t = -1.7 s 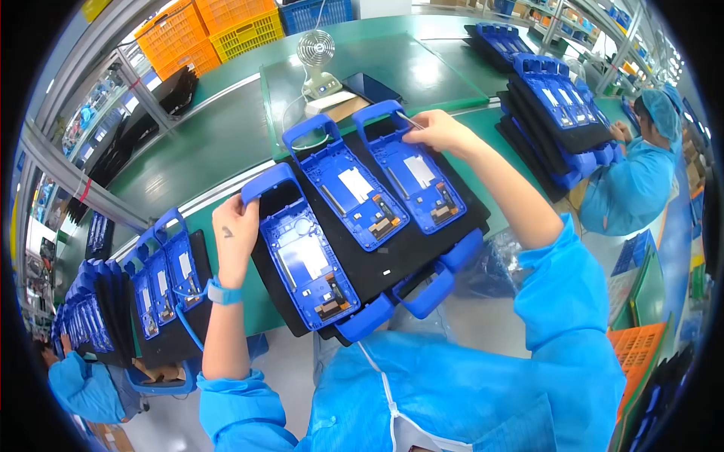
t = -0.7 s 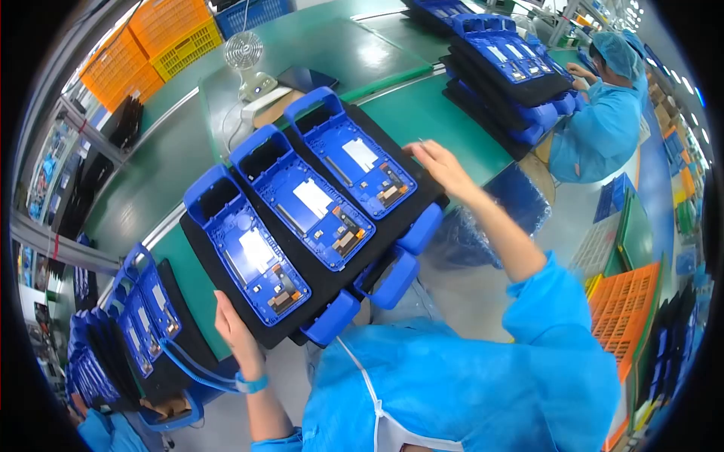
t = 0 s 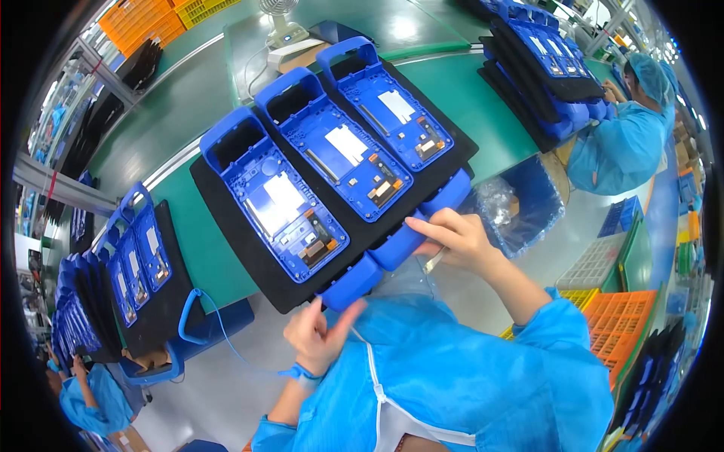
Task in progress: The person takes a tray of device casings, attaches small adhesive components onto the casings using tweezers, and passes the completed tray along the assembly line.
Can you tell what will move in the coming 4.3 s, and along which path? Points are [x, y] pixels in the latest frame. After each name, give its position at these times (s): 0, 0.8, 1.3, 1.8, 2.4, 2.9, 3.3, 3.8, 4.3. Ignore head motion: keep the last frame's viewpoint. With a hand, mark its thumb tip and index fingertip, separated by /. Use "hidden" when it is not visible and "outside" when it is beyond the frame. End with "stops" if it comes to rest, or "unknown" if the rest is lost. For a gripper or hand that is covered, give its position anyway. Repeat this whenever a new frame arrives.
metal tweezers: [434, 260] [439, 154] [438, 104] [472, 60] [458, 13] outside outside [294, 67] [175, 221]
stack of black trays with blue casings: [339, 186] [339, 181] [341, 191] [359, 149] [404, 13] [395, 21] [394, 30] [399, 16] [399, 16]
black tray with three blue casings: [141, 277] [141, 277] [141, 277] [141, 277] [141, 277] [141, 277] [141, 277] [141, 277] [164, 298]
blue device casing: [274, 198] [275, 195] [274, 204] [279, 146] outside [350, 7] [362, 15] [377, 5] [377, 5]
blue device casing: [337, 147] [338, 146] [336, 155] [359, 101] outside outside [399, 6] [405, 1] [405, 1]
blue device casing: [388, 106] [389, 106] [394, 111] [425, 64] outside outside outside stops
left hand: [353, 308]/[309, 294] [221, 222]/[251, 227] [225, 210]/[251, 205] [208, 136]/[241, 133] outside outside outside/[324, 16] [280, 123]/[289, 146] [128, 370]/[140, 373]
right hand: [420, 255]/[412, 225] [423, 102]/[421, 127] [424, 111]/[413, 118] [455, 73]/[440, 79] outside outside outside [289, 76]/[305, 84] [168, 237]/[181, 232]

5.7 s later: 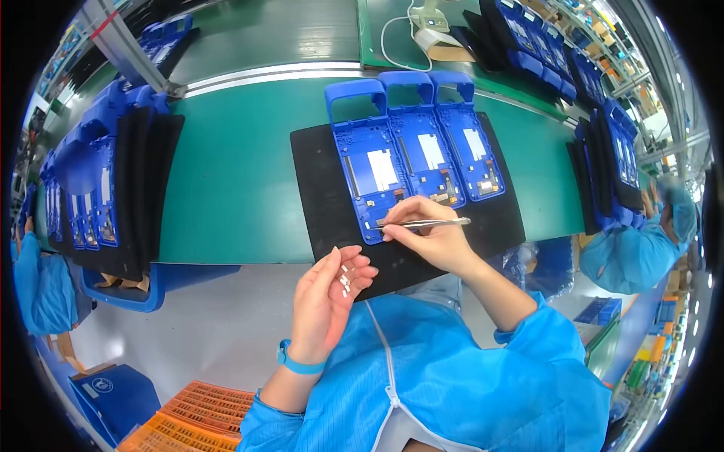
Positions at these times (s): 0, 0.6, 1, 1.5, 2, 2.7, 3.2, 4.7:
metal tweezers: [424, 224] [423, 217] [421, 216] [426, 239] [461, 210] [461, 201] [469, 195] [501, 182]
handful of small white adhesive pieces: [345, 280] [353, 277] [352, 275] [360, 261] hidden hidden hidden hidden
left hand: [331, 252]/[358, 250] [345, 251]/[368, 242] [347, 252]/[368, 242] [365, 256]/[375, 243] [398, 246]/[407, 237] [398, 244]/[406, 234] [415, 239]/[420, 230] [444, 221]/[445, 215]
right hand: [391, 231]/[393, 222] [390, 222]/[397, 217] [390, 223]/[397, 217] [397, 252]/[408, 244] [430, 212]/[438, 209] [432, 210]/[440, 206] [443, 198]/[450, 195] [478, 185]/[484, 185]

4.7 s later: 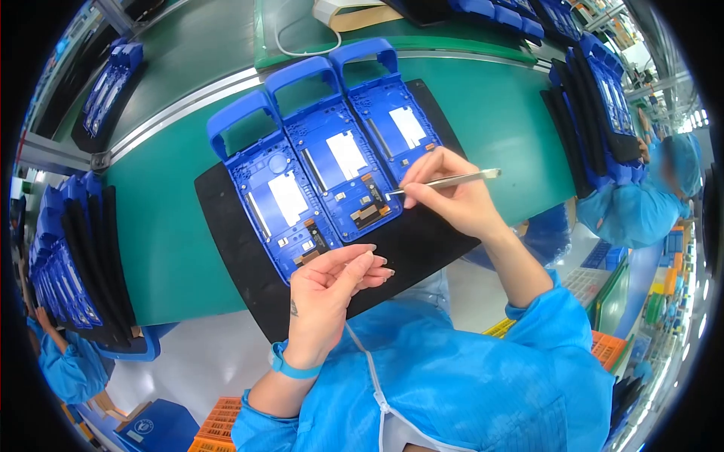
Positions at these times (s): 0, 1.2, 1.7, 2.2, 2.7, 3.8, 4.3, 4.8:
metal tweezers: [447, 182] [467, 176] [461, 169] [465, 176] [495, 154] [495, 146] [90, 296] [87, 283]
black tray with three blue casings: [68, 282] [68, 282] [68, 282] [68, 282] [68, 282] [68, 282] [79, 291] [99, 278]
handful of small white adhesive pieces: hidden hidden hidden [412, 220] hidden hidden [146, 370] hidden
left hand: [364, 258]/[372, 243] [396, 227]/[401, 216] [413, 216]/[418, 207] [411, 209]/[413, 198] [446, 194]/[449, 188] [364, 256]/[374, 241] [128, 364]/[128, 355] [100, 348]/[101, 347]
right hand: [411, 194]/[421, 191] [433, 194]/[443, 188] [428, 181]/[437, 175] [437, 195]/[448, 187] [467, 158]/[476, 157] [474, 141]/[476, 158] [96, 306]/[100, 285] [94, 304]/[96, 289]

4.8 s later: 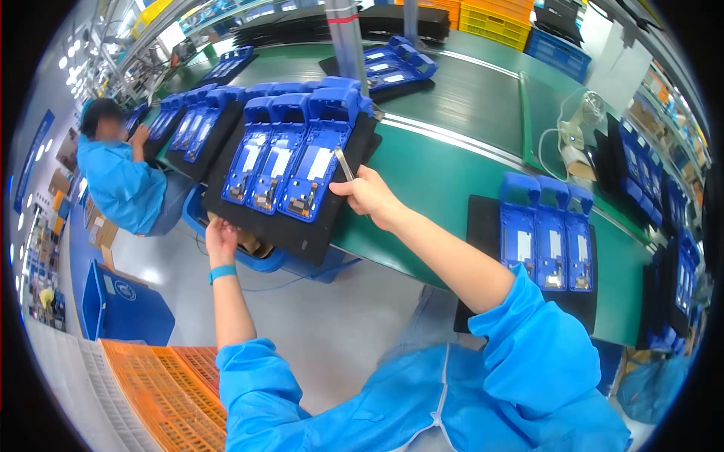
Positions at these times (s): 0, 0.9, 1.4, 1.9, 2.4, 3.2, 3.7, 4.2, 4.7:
metal tweezers: [345, 167] [578, 231] [638, 304] [559, 311] [553, 309] [550, 310] [550, 310] [558, 320] [572, 312]
black tray with three blue casings: [281, 175] [481, 257] [534, 272] stops
handful of small white adhesive pieces: hidden hidden hidden [501, 329] [501, 327] [500, 327] [499, 328] [500, 322] [521, 323]
left hand: [217, 212]/[221, 213] [361, 262]/[352, 225] [449, 268]/[460, 273] [509, 309]/[515, 308] [510, 309]/[516, 307] unknown
right hand: [334, 184]/[343, 179] [566, 257]/[556, 232] [625, 285]/[614, 280] [540, 303]/[538, 303] [532, 308]/[537, 301] [530, 305]/[537, 303] [530, 307]/[537, 303] [538, 324]/[547, 318] [554, 308]/[561, 306]

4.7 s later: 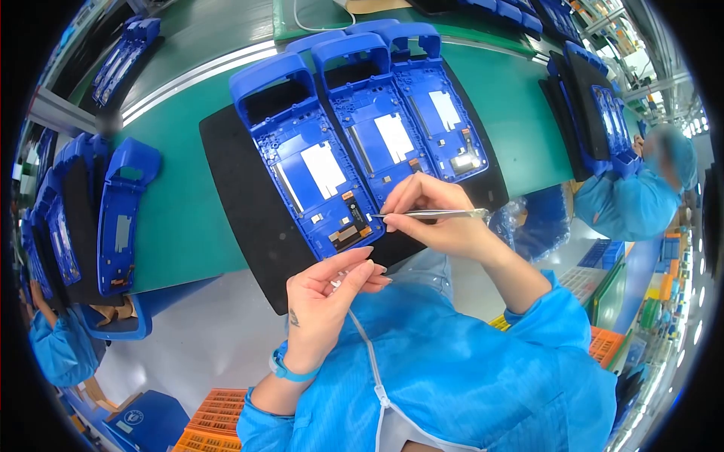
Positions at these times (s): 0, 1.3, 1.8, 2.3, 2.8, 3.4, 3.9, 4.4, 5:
metal tweezers: [432, 214] [452, 202] [452, 194] [492, 184] [492, 182] [499, 193] [502, 162] [499, 159] [505, 156]
handful of small white adhesive pieces: [337, 281] [365, 264] [364, 264] [394, 241] [411, 227] [416, 221] [433, 209] stops
left hand: [365, 267]/[370, 250] [393, 249]/[394, 233] [391, 247]/[394, 229] [424, 228]/[415, 205] [439, 214]/[424, 191] [444, 207]/[436, 192] [461, 197]/[446, 180] stops
right hand: [392, 223]/[402, 215] [413, 212]/[423, 201] [414, 209]/[424, 199] [459, 189]/[470, 183] [456, 187]/[467, 180] [469, 209]/[483, 198] [469, 169]/[479, 162] [467, 165]/[476, 159] [476, 169]/[485, 161]

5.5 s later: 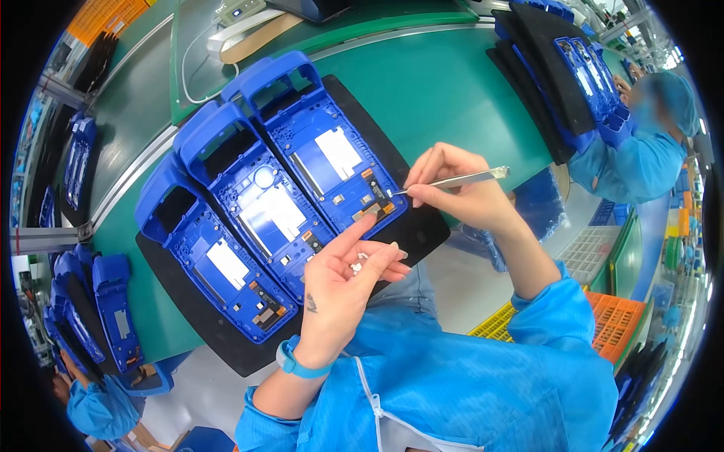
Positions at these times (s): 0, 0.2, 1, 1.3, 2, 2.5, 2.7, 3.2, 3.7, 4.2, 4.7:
metal tweezers: [455, 182] [453, 179] [451, 177] [454, 182] [459, 226] [112, 306] [90, 290] [43, 294] [232, 405] [359, 339] [433, 147]
blue device casing: [118, 314] [118, 314] [118, 314] [118, 314] [118, 314] [118, 314] [118, 320] [94, 335] stops
handful of small white adhesive pieces: [359, 263] [364, 259] [365, 257] [364, 258] [209, 369] [164, 397] hidden hidden hidden hidden hidden
left hand: [387, 250]/[377, 220] [396, 244]/[377, 212] [395, 244]/[380, 213] [395, 244]/[380, 212] [372, 277]/[382, 259] [142, 386]/[143, 375] [133, 393]/[133, 384] [110, 377]/[120, 380] [130, 364]/[136, 356] [135, 236]/[143, 259] [188, 321]/[200, 343]
right hand: [416, 192]/[429, 187] [414, 192]/[425, 185] [414, 191]/[424, 182] [415, 193]/[426, 183] [435, 239]/[450, 228] [119, 332]/[126, 321] [101, 304]/[91, 277] [59, 318]/[50, 286] [224, 404]/[243, 403] [333, 346]/[340, 330] [424, 158]/[426, 151]

